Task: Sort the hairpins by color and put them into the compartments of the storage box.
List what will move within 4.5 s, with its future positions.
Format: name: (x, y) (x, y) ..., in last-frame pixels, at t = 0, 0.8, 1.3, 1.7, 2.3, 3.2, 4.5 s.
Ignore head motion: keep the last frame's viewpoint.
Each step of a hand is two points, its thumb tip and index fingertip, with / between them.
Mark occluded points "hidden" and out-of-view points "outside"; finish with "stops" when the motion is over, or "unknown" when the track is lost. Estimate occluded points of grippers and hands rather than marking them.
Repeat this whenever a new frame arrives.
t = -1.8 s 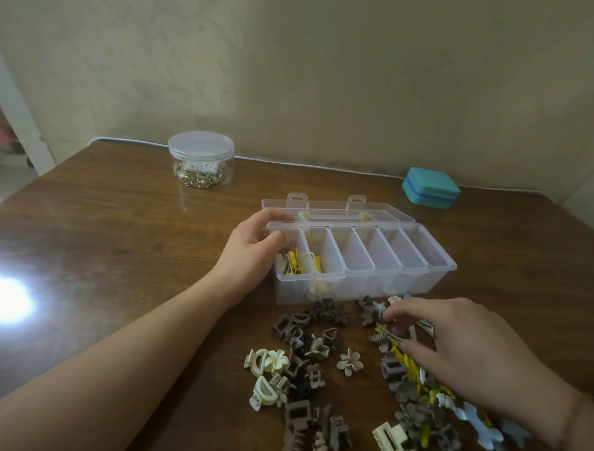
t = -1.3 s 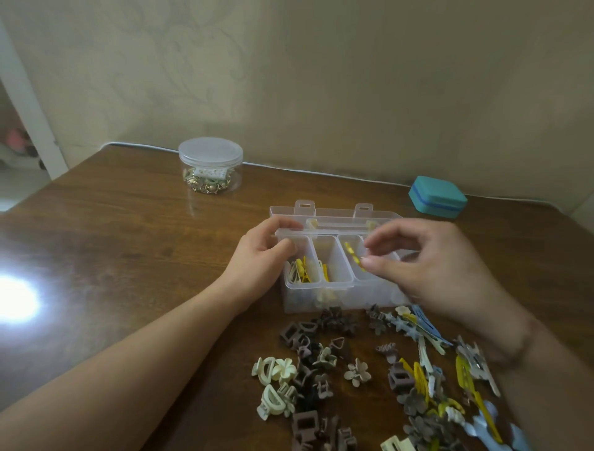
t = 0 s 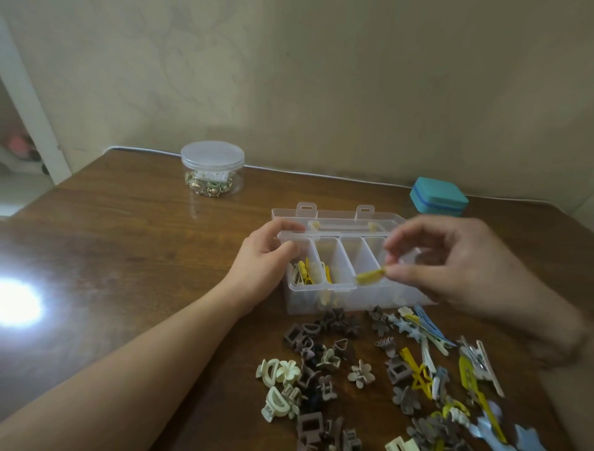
yellow alligator hair clip: (413, 368) (413, 368) (413, 368) (362, 262) (328, 271) stops
slim white hair clip: (427, 354) (427, 354) (427, 354) (427, 354) (427, 354) (443, 352) hidden
cream hair clip with yellow tip: (429, 337) (429, 337) (429, 337) (429, 337) (429, 337) (429, 337) (414, 302)
right hand: (384, 273)/(384, 251) (395, 358)/(388, 343) (390, 357)/(394, 365) (368, 244)/(367, 249) (402, 299)/(385, 291) (445, 359)/(436, 338) (417, 319)/(422, 309)

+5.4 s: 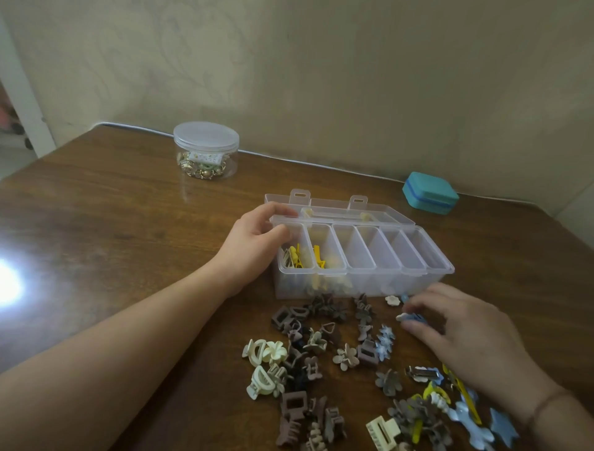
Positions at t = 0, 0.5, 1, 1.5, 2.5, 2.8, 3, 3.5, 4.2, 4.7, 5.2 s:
light blue hair clip: (411, 318) (349, 250) (346, 259) (346, 259) hidden hidden hidden hidden hidden hidden hidden
blue hair clip with a row of stars: (384, 342) (384, 342) (384, 342) (384, 342) (384, 342) (384, 346) (391, 303) hidden hidden hidden hidden
blue hair clip with white charm: (425, 374) (425, 374) (425, 374) (425, 374) (425, 374) (425, 374) (425, 374) (425, 374) (419, 323) (347, 256) (347, 256)
right hand: (397, 319)/(396, 314) (350, 230)/(349, 233) (435, 282)/(439, 282) (405, 303)/(405, 300) (393, 344)/(377, 333) (392, 357)/(383, 345) (405, 330)/(393, 303) (384, 251)/(389, 255) (411, 324)/(403, 305) (404, 227)/(399, 221) (442, 364)/(434, 336)

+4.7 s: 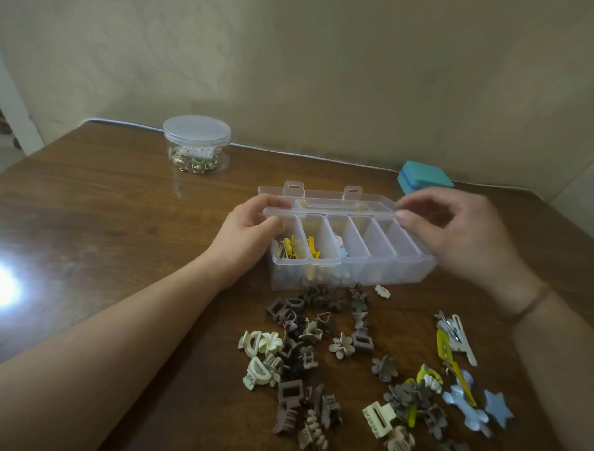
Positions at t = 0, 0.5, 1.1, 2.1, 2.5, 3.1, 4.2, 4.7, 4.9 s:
silver metal hair clip: (449, 328) (446, 327) (441, 315) (314, 247) (314, 247) (314, 247) hidden hidden hidden
long white alligator hair clip: (465, 340) (465, 340) (465, 340) (465, 340) (464, 321) (353, 220) hidden hidden hidden
yellow U-shaped hair clip: (444, 345) (444, 345) (444, 345) (444, 345) (444, 345) (444, 345) (371, 219) (307, 248) hidden
left hand: (281, 227)/(292, 209) (281, 227)/(293, 209) (282, 226)/(292, 208) (283, 226)/(294, 209) (282, 226)/(293, 209) (280, 228)/(292, 209) (277, 227)/(293, 208) (277, 223)/(291, 209) (275, 212)/(292, 208)
right hand: (396, 214)/(391, 208) (437, 348)/(428, 321) (442, 326)/(422, 304) (450, 275)/(437, 259) (462, 333)/(450, 317) (352, 220)/(351, 228) (363, 223)/(369, 218) (307, 209)/(313, 215) (356, 232)/(351, 232)

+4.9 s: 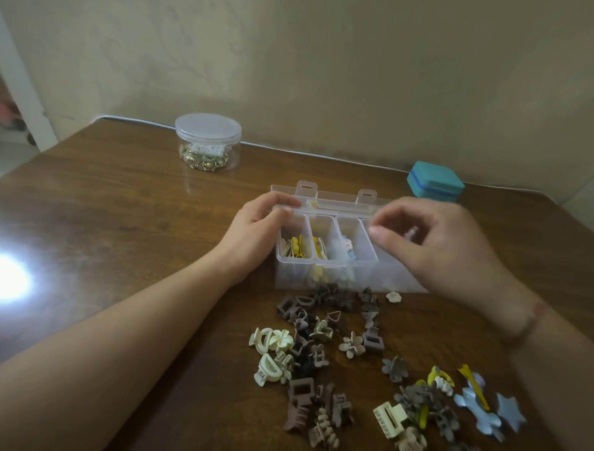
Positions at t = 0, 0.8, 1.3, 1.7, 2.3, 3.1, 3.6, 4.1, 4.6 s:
thin yellow forked hair clip: (474, 387) (474, 387) (474, 387) (474, 387) (474, 387) (384, 237) (317, 241) stops
light blue bone-shaped hair clip: (479, 412) (479, 412) (456, 418) (461, 326) hidden hidden hidden hidden hidden
yellow hair clip with white flower: (440, 380) (440, 380) (440, 380) (440, 380) (440, 380) (440, 380) (440, 380) (439, 365) (353, 246)
left hand: (287, 210)/(303, 207) (283, 209)/(302, 206) (283, 207)/(302, 204) (275, 198)/(299, 202) (278, 198)/(295, 189) (277, 204)/(298, 193) stops
right hand: (369, 231)/(364, 231) (451, 346)/(444, 346) (473, 442)/(455, 415) (469, 342)/(452, 307) (377, 218)/(372, 215) (378, 226)/(377, 218) (428, 290)/(417, 276) (438, 387)/(422, 363) (363, 220)/(365, 216)

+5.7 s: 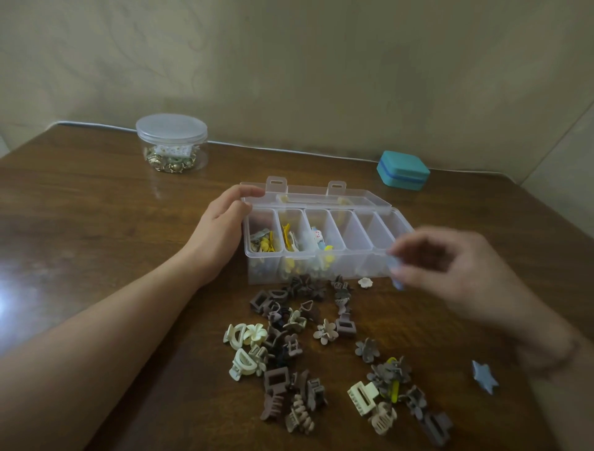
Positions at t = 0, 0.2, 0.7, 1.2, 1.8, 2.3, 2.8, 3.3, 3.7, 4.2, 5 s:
blue lollipop and star hair clip: (395, 272) (326, 230) hidden hidden hidden hidden hidden hidden hidden hidden hidden
blue star hair clip: (484, 376) (484, 376) (484, 376) (390, 250) (318, 229) stops
small white flower hair clip: (365, 283) (365, 283) (365, 283) (365, 283) (365, 283) (370, 290) (327, 244) hidden hidden hidden hidden
long yellow hair clip: (394, 389) (394, 389) (394, 389) (394, 389) (394, 389) (394, 389) (394, 389) (394, 389) (394, 389) (387, 381) (311, 288)
gray flower claw clip: (367, 350) (367, 350) (367, 350) (367, 350) (367, 350) (367, 350) (367, 350) (365, 351) (373, 328) (372, 321) (372, 321)
brown flower claw clip: (381, 376) (381, 376) (381, 376) (381, 376) (381, 376) (381, 376) (381, 376) (381, 374) (370, 335) (358, 296) (358, 296)
dark gray flower claw clip: (399, 370) (399, 370) (399, 370) (399, 370) (399, 370) (399, 370) (399, 370) (399, 370) (399, 370) (397, 367) (409, 348)
right hand: (392, 276)/(385, 257) (334, 214)/(333, 207) (460, 355)/(444, 331) (391, 248)/(383, 236) (365, 278)/(343, 265) (367, 286)/(349, 277) (334, 242)/(327, 224) (377, 378)/(350, 351) (370, 329)/(344, 319) (405, 402)/(385, 391) (379, 355)/(372, 341)

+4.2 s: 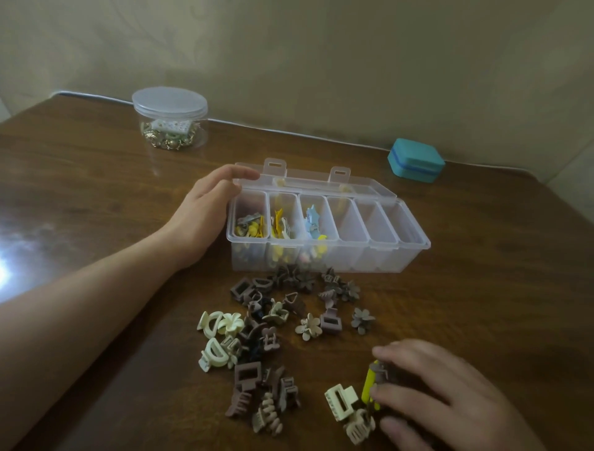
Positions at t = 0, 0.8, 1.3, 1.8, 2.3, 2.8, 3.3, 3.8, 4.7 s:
long yellow hair clip: (370, 385) (294, 278) (252, 219) stops
gray flower claw clip: (362, 320) (362, 320) (362, 320) (362, 320) (362, 320) (362, 320) (372, 311) (336, 230) hidden
dark gray flower claw clip: (381, 371) (397, 352) (406, 341) (406, 341) hidden hidden hidden hidden hidden
left hand: (236, 187)/(263, 178) (235, 184)/(261, 175) (240, 183)/(261, 173) (237, 184)/(262, 172) (234, 182)/(259, 172) (234, 186)/(261, 174) (226, 186)/(251, 171) (221, 188)/(247, 177) (229, 186)/(254, 172)
right hand: (385, 412)/(366, 397) (360, 359)/(354, 342) (259, 184)/(260, 190) (396, 365)/(397, 333) (365, 214)/(363, 201) (402, 217)/(399, 205) (338, 306)/(348, 271) (344, 219)/(345, 215) (347, 261)/(340, 239)

